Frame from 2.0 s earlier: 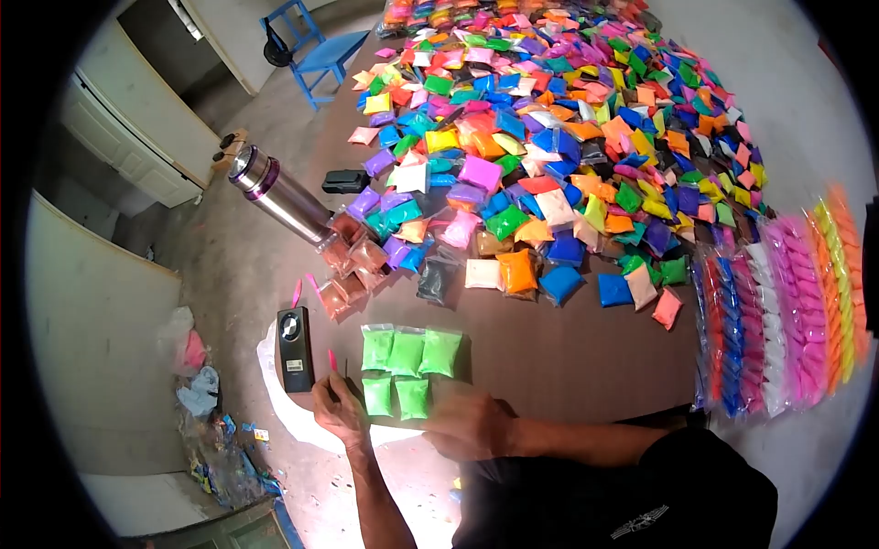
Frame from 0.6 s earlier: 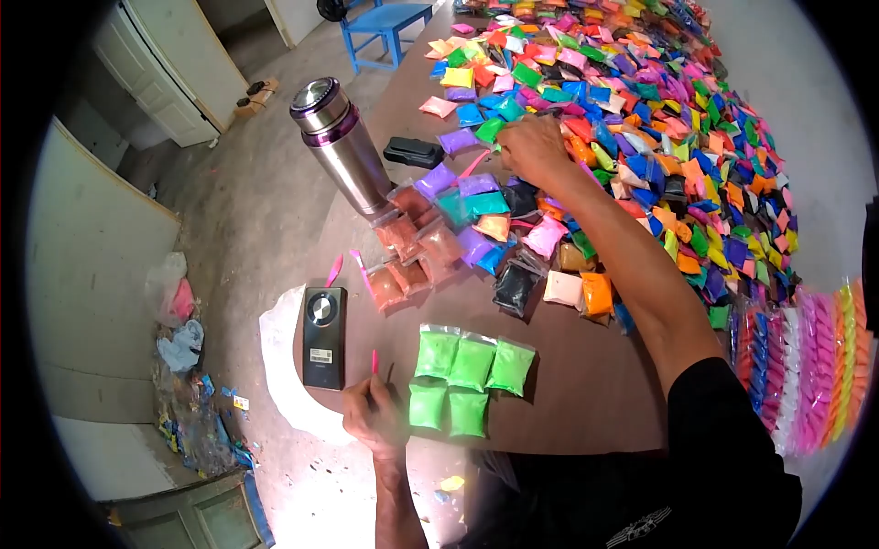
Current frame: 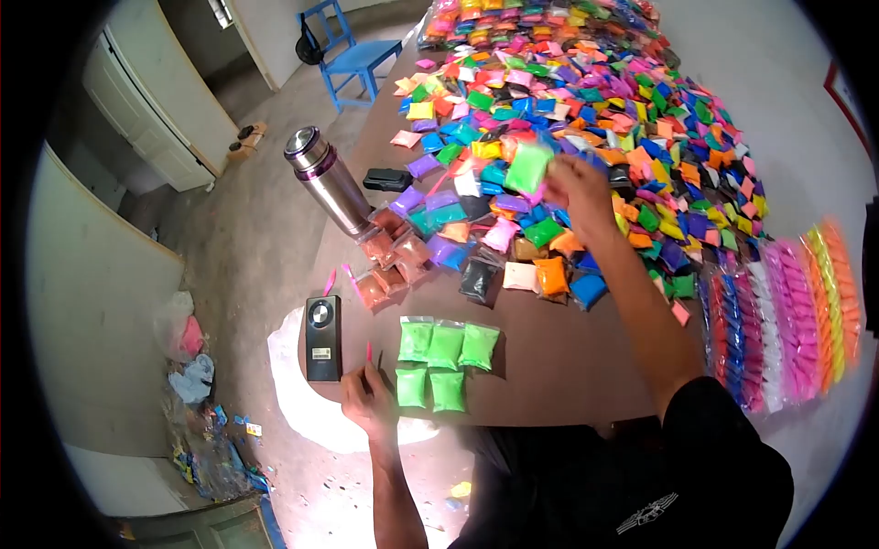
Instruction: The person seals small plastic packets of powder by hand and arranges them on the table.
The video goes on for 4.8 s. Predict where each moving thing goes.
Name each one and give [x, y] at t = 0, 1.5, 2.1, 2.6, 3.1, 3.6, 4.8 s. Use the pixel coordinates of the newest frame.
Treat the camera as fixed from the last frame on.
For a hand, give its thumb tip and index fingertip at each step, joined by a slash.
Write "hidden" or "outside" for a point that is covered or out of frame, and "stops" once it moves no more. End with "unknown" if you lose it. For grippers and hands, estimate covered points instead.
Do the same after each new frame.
light green powder packet: [527, 167] [587, 395] [589, 401] [590, 393] [588, 385] [588, 375] [585, 409]
pink plastic knife tool: [369, 364] [532, 376] stops
left hand: [368, 367]/[368, 372] [585, 386]/[583, 386] [576, 386]/[576, 387] [587, 389]/[585, 390] [578, 396]/[572, 392] [576, 395]/[572, 391] [575, 387]/[573, 402]
right hand: [553, 164]/[543, 162] [598, 385]/[589, 380] [597, 389]/[595, 386] [601, 384]/[597, 378] [606, 380]/[602, 377] [606, 380]/[606, 376] [593, 393]/[589, 390]

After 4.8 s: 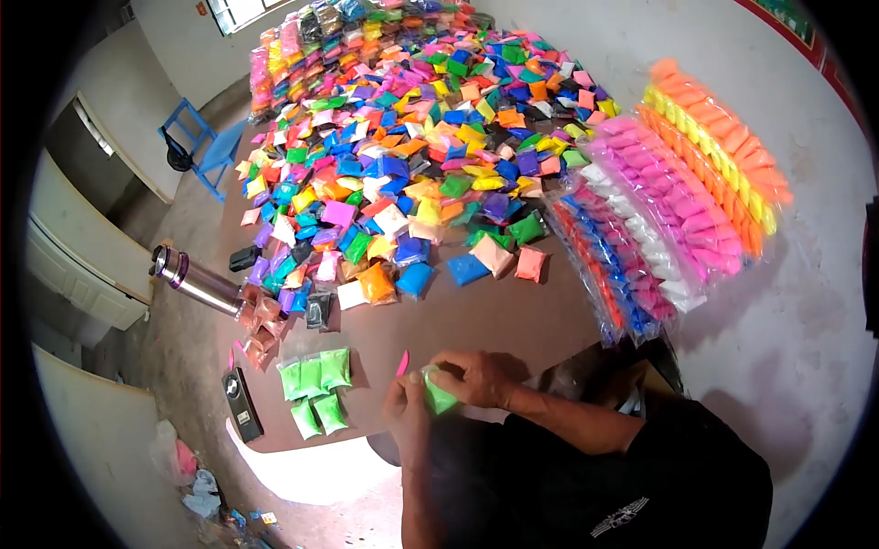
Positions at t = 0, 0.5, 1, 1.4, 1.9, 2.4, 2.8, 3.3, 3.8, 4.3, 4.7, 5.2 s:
light green powder packet: [438, 391] [439, 391] [437, 385] [436, 376] [434, 367] [429, 361] [427, 363] [437, 379] [443, 387] [435, 383] stops
left hand: [413, 374]/[423, 389] [422, 380]/[428, 395] [429, 380]/[431, 397] [433, 377]/[437, 379] [437, 379]/[440, 378] [438, 379]/[439, 378] [428, 378]/[433, 384] [427, 377]/[433, 381] [423, 377]/[431, 384] [407, 378]/[419, 394] [413, 378]/[423, 393] [411, 380]/[419, 384]

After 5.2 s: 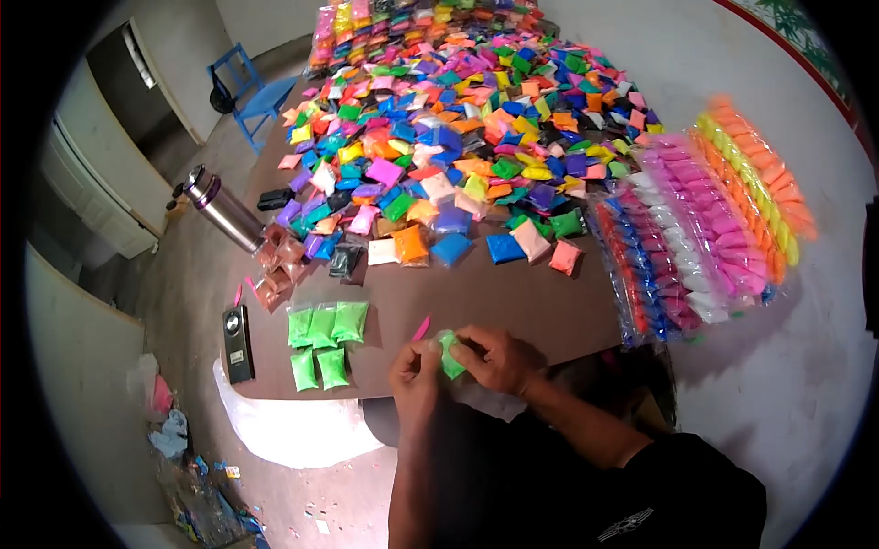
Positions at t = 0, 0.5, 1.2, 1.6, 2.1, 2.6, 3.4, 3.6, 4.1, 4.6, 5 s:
light green powder packet: [452, 355] [448, 354] [449, 353] [447, 346] [451, 362] [445, 401] [493, 451] [491, 441] [482, 429] [479, 422] [479, 418]
left hand: [432, 344]/[438, 350] [430, 342]/[438, 344] [430, 343]/[440, 357] [421, 345]/[431, 355] [428, 341]/[437, 348] [438, 393]/[444, 396] [495, 446]/[491, 447] [495, 446]/[492, 435] [491, 441]/[489, 432] [487, 437]/[485, 425] [479, 437]/[480, 440]
right hand: [454, 348]/[453, 342] [453, 356]/[454, 346] [454, 353]/[456, 354] [461, 343]/[456, 348] [454, 362]/[457, 360] [459, 397]/[457, 396] [490, 430]/[485, 430] [495, 422]/[487, 424] [489, 407]/[481, 413] [485, 414]/[481, 416] [487, 415]/[481, 415]

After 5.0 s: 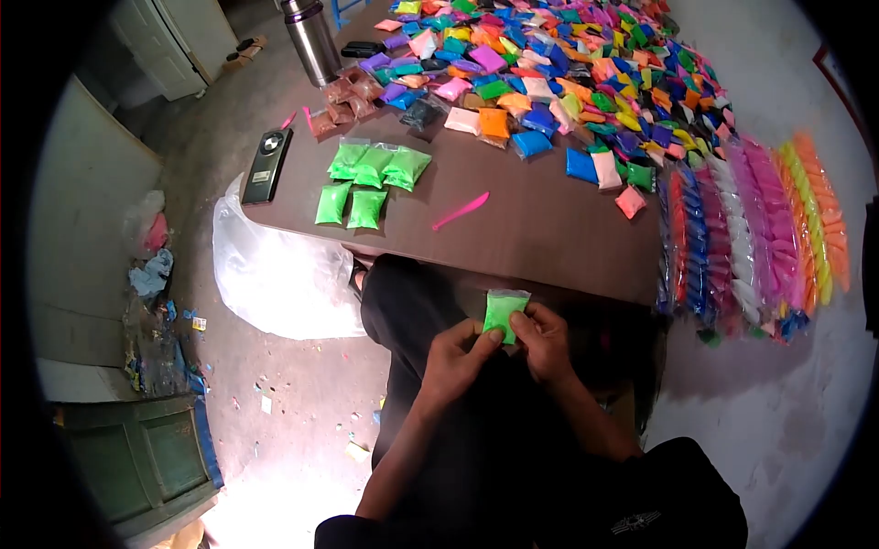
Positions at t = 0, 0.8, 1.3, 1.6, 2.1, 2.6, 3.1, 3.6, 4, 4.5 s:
light green powder packet: [504, 314] [488, 328] [493, 339] [498, 344] [499, 333] [520, 302] [499, 318] [497, 328] [499, 321] [503, 313]
left hand: [499, 333]/[496, 340] [480, 321]/[484, 326] [479, 322]/[481, 331] [486, 326]/[490, 330] [499, 328]/[501, 331] [516, 331]/[509, 304] [498, 321]/[497, 319] [489, 324]/[492, 322] [499, 324]/[498, 320] [499, 326]/[498, 319]
right hand: [514, 314]/[506, 313] [500, 326]/[494, 322] [500, 329]/[495, 322] [508, 318]/[501, 319] [510, 314]/[504, 315] [517, 321]/[517, 303] [511, 325]/[506, 312] [507, 327]/[502, 316] [510, 323]/[508, 303] [513, 322]/[508, 296]

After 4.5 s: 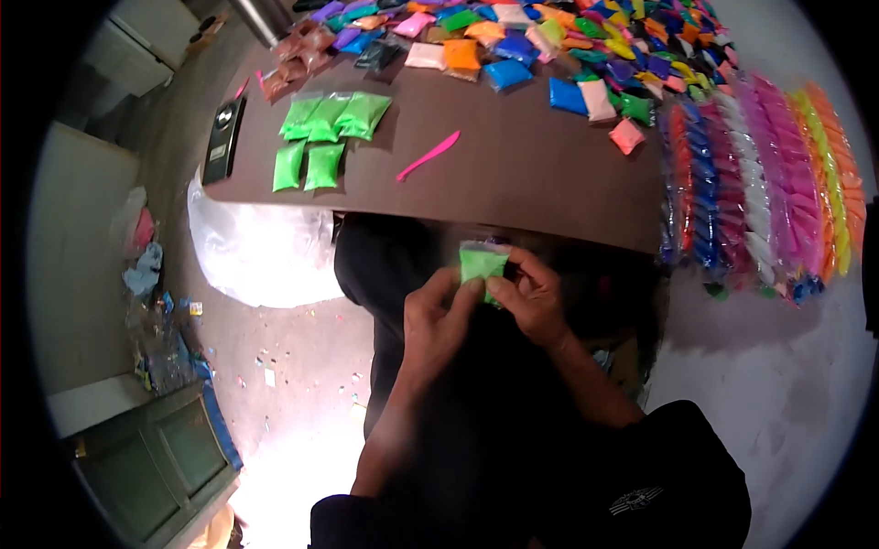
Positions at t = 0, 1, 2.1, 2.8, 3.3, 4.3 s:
light green powder packet: [482, 269] [477, 286] [467, 285] [475, 267] [487, 237] [531, 183]
left hand: [478, 285]/[477, 276] [467, 280]/[472, 280] [458, 276]/[463, 276] [471, 271]/[470, 265] [481, 253]/[479, 244] [446, 169]/[438, 150]
right hand: [493, 280]/[487, 250] [488, 282]/[482, 272] [474, 283]/[469, 271] [488, 268]/[481, 252] [497, 247]/[495, 221] [532, 193]/[547, 163]

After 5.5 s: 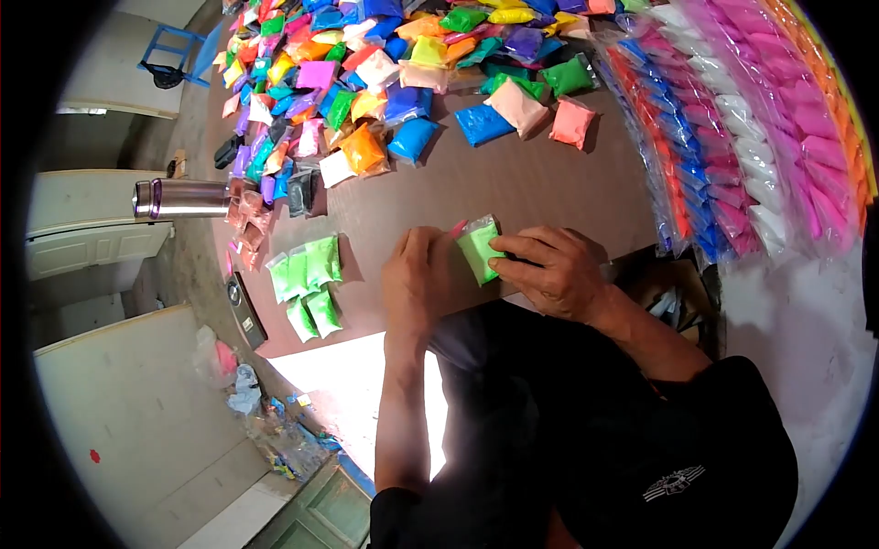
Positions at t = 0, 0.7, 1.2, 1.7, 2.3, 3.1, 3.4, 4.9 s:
pink plastic knife tool: [448, 239] [491, 243] [461, 248] [457, 254] [459, 253] [444, 247] [480, 248] [473, 273]
left hand: [443, 239]/[437, 238] [482, 247]/[477, 243] [457, 252]/[450, 248] [449, 258]/[442, 257] [449, 256]/[444, 255] [441, 254]/[436, 253] [476, 251]/[470, 250] [465, 279]/[460, 278]

